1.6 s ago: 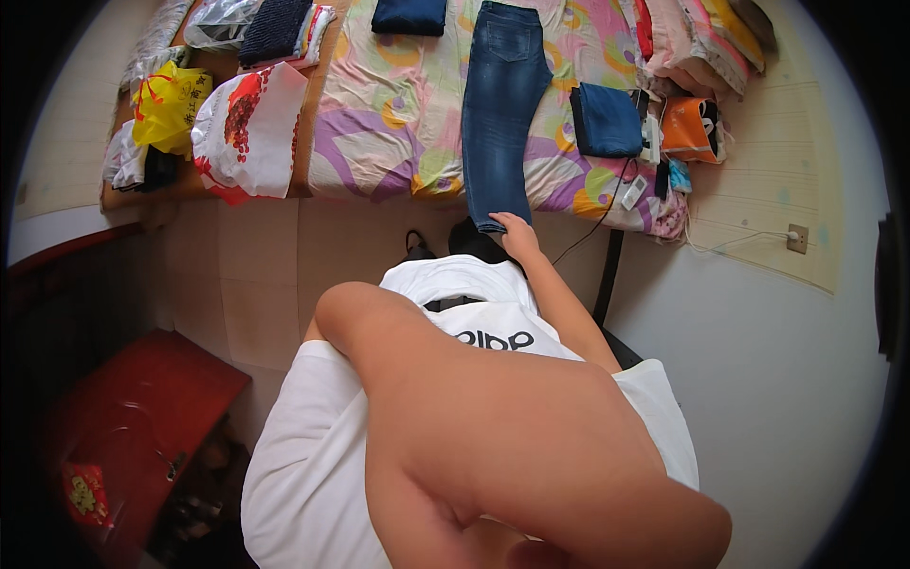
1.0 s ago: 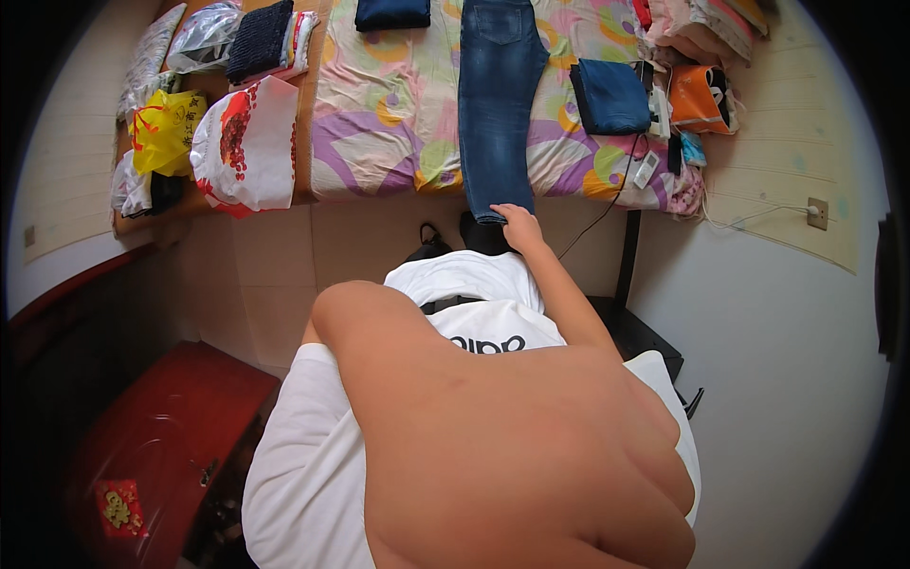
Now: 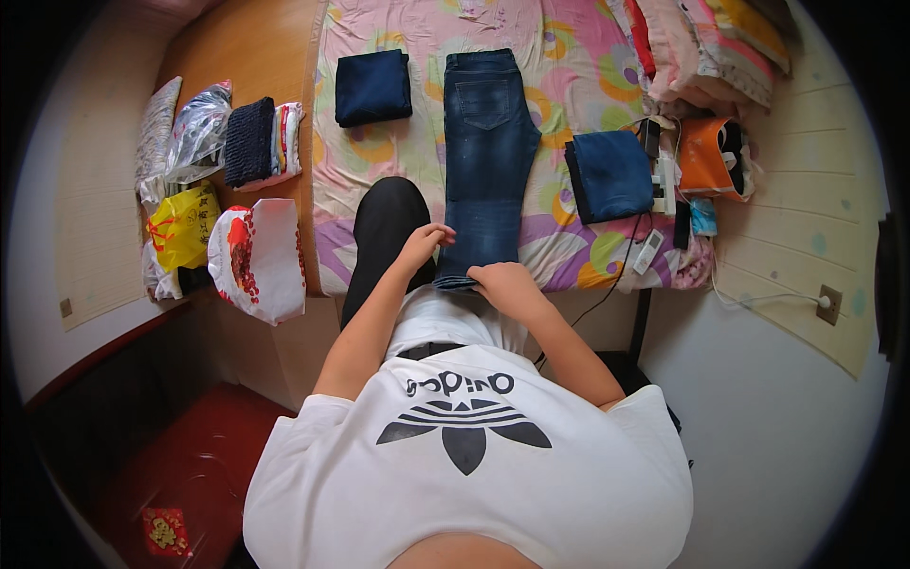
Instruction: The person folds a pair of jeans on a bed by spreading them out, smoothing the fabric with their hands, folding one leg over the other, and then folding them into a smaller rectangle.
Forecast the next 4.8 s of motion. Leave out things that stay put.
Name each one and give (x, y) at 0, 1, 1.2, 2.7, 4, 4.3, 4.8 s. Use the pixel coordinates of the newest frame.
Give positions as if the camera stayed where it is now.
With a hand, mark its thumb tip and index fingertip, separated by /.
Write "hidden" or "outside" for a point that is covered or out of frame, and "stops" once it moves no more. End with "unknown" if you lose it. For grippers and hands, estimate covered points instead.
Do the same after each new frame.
dark blue faded jeans: (488, 164) (464, 119) (489, 133) (474, 124) (482, 134) stops
left hand: (442, 235)/(453, 236) (447, 177)/(467, 194) (451, 173)/(460, 186) (464, 190)/(463, 205) (446, 181)/(447, 195) (478, 124)/(480, 110) (484, 78)/(493, 63)
right hand: (478, 290)/(481, 283) (490, 59)/(487, 48) (479, 34)/(476, 27) (447, 74)/(453, 60) (449, 188)/(461, 170) (446, 194)/(454, 181) (468, 216)/(491, 203)

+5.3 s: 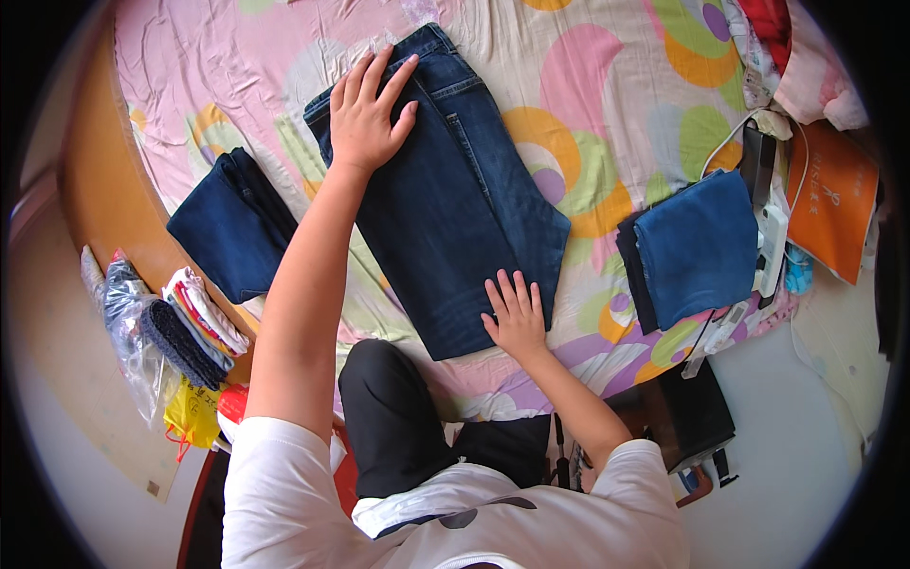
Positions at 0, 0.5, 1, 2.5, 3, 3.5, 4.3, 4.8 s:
dark blue faded jeans: (441, 199) (449, 207) (453, 210) (453, 220) (455, 226) (455, 222) (449, 208) (449, 208)
left hand: (414, 102)/(418, 60) (404, 86)/(407, 51) (407, 88)/(413, 52) (391, 61)/(392, 31) (385, 187)/(389, 152) (406, 148)/(392, 107) (426, 65)/(413, 26) (408, 50)/(400, 17)
right hand: (486, 313)/(490, 280) (438, 326)/(442, 289) (376, 335)/(371, 303) (509, 341)/(528, 317) (513, 341)/(530, 316) (416, 340)/(424, 315) (483, 337)/(495, 313) (486, 339)/(496, 315)

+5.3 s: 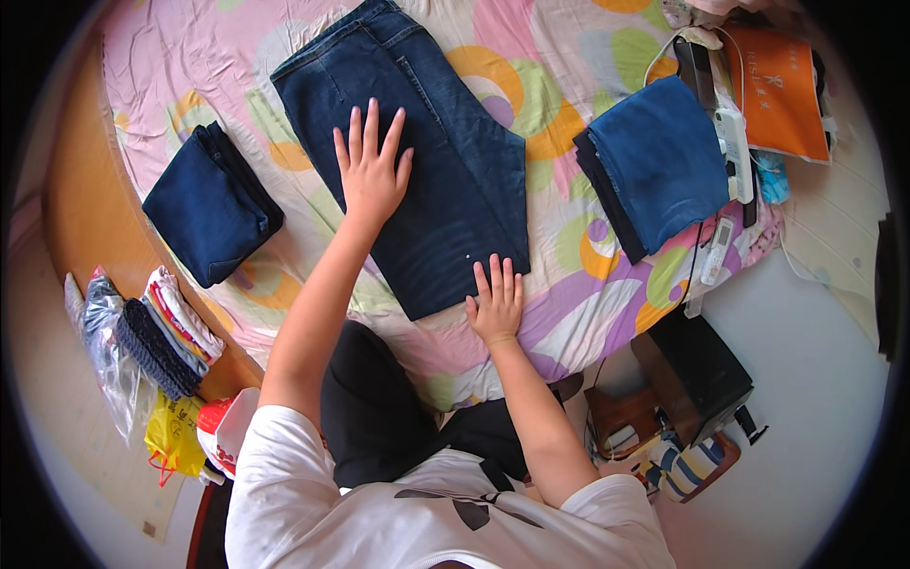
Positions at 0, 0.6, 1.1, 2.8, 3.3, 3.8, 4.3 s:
dark blue faded jeans: (427, 164) (408, 156) (426, 161) (471, 228) (466, 235) stops
left hand: (410, 150)/(403, 113) (452, 278)/(422, 240) (433, 294)/(442, 263) (424, 152)/(433, 117) (397, 146)/(411, 110) (386, 151)/(397, 113) (387, 147)/(402, 109)
right hand: (470, 294)/(478, 262) (472, 284)/(480, 255) (535, 241)/(544, 240) (411, 267)/(419, 231) (488, 335)/(484, 316) (557, 312)/(519, 323) (556, 306)/(522, 320)

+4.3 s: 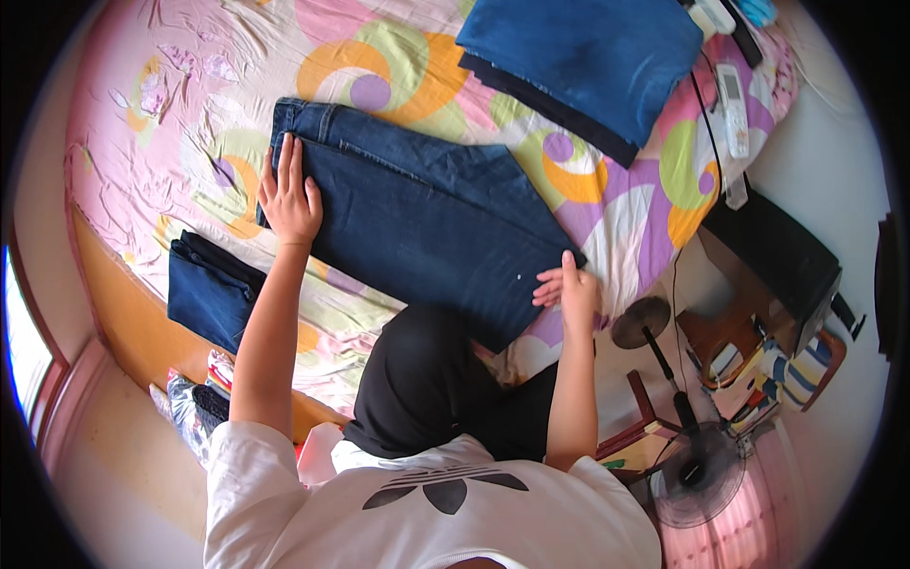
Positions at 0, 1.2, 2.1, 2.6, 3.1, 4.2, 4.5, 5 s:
right hand: (569, 252)/(541, 279) (455, 278)/(482, 247) (442, 247)/(451, 203) (550, 260)/(573, 232) (554, 261)/(581, 234) (536, 306)/(511, 291) (528, 310)/(505, 309) (491, 275)/(484, 239)

